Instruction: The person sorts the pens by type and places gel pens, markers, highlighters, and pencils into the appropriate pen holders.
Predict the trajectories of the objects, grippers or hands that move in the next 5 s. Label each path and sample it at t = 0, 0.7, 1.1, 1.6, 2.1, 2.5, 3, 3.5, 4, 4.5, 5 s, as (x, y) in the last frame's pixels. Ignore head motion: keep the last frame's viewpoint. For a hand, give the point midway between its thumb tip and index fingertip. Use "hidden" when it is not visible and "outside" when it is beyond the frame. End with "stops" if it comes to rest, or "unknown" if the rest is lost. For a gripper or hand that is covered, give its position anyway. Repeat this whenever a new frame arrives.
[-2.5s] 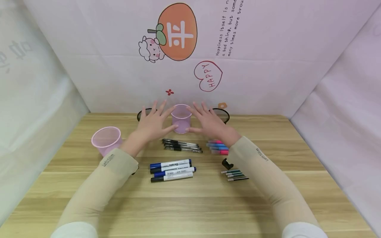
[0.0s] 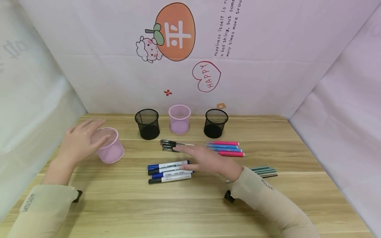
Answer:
white marker with black cap: (170, 179) (170, 179) (170, 179) (170, 180) (169, 181) (169, 181) (169, 182) (168, 176) (164, 161) (159, 146) (150, 136)
left hand: (111, 128) (111, 131) (109, 132) (108, 134) stops
right hand: (180, 159) (175, 171) (173, 179) (173, 182) (172, 182) (173, 180) (174, 181) (173, 176) (171, 161) (165, 148) (156, 140)

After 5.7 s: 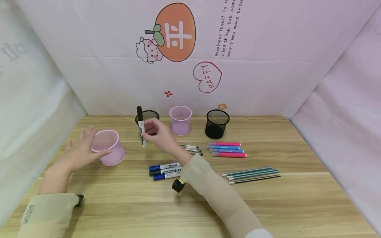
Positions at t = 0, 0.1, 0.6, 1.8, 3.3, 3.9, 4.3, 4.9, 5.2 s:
white marker with black cap: (142, 127) (139, 124) (132, 117) (113, 139) (111, 144) stops
right hand: (146, 130) (144, 128) (135, 121) (124, 131) (147, 138) (161, 147) (168, 151) (171, 161) (171, 163)

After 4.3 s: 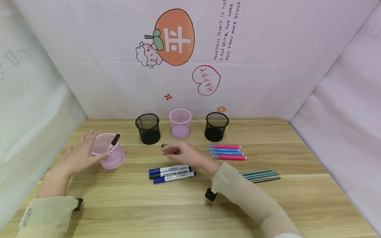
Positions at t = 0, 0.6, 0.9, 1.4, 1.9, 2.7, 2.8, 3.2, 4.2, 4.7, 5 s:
white marker with blue cap: (170, 169) (170, 169) (170, 169) (170, 168) (171, 165) (171, 157) (171, 156) (169, 151) (148, 132) (143, 126) (134, 126)
right hand: (168, 154) (171, 163) (171, 166) (172, 166) (174, 165) (172, 157) (171, 156) (171, 150) (151, 131) (145, 124) (137, 123)

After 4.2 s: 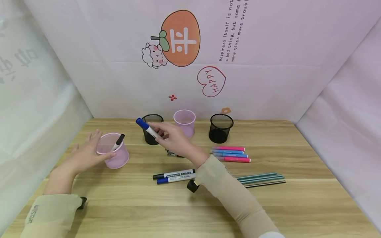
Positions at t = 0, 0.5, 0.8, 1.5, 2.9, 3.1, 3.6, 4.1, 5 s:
white marker with blue cap: (152, 133) (148, 126) (139, 126) (123, 132) (117, 143) stops
right hand: (155, 132) (150, 124) (142, 123) (129, 129) (137, 132) (139, 136) (145, 142) (157, 156) (174, 170)

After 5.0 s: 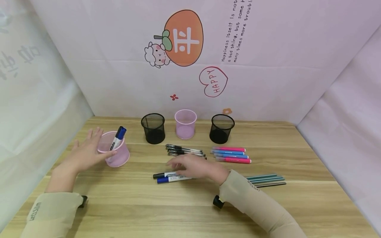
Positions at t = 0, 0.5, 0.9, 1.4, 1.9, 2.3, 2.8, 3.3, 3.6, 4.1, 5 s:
white marker with black cap: (174, 174) (174, 174) (174, 173) (176, 168) (177, 165) (176, 157) (174, 150) (168, 144) (166, 141) (156, 132) (137, 125)
right hand: (175, 169) (174, 172) (173, 172) (175, 169) (176, 166) (174, 158) (173, 149) (169, 143) (166, 139) (157, 129) (141, 123)

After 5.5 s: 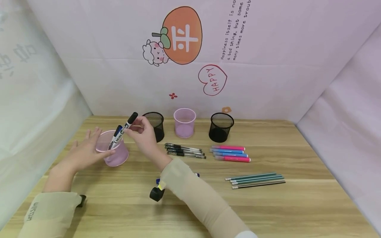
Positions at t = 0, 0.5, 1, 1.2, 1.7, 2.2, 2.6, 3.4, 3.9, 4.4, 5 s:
white marker with black cap: (125, 128) (111, 147) stops
right hand: (131, 126) (131, 129) (134, 128) (135, 128) (141, 132) (150, 138) (158, 145) (171, 166) (175, 175) (177, 180) (181, 178)

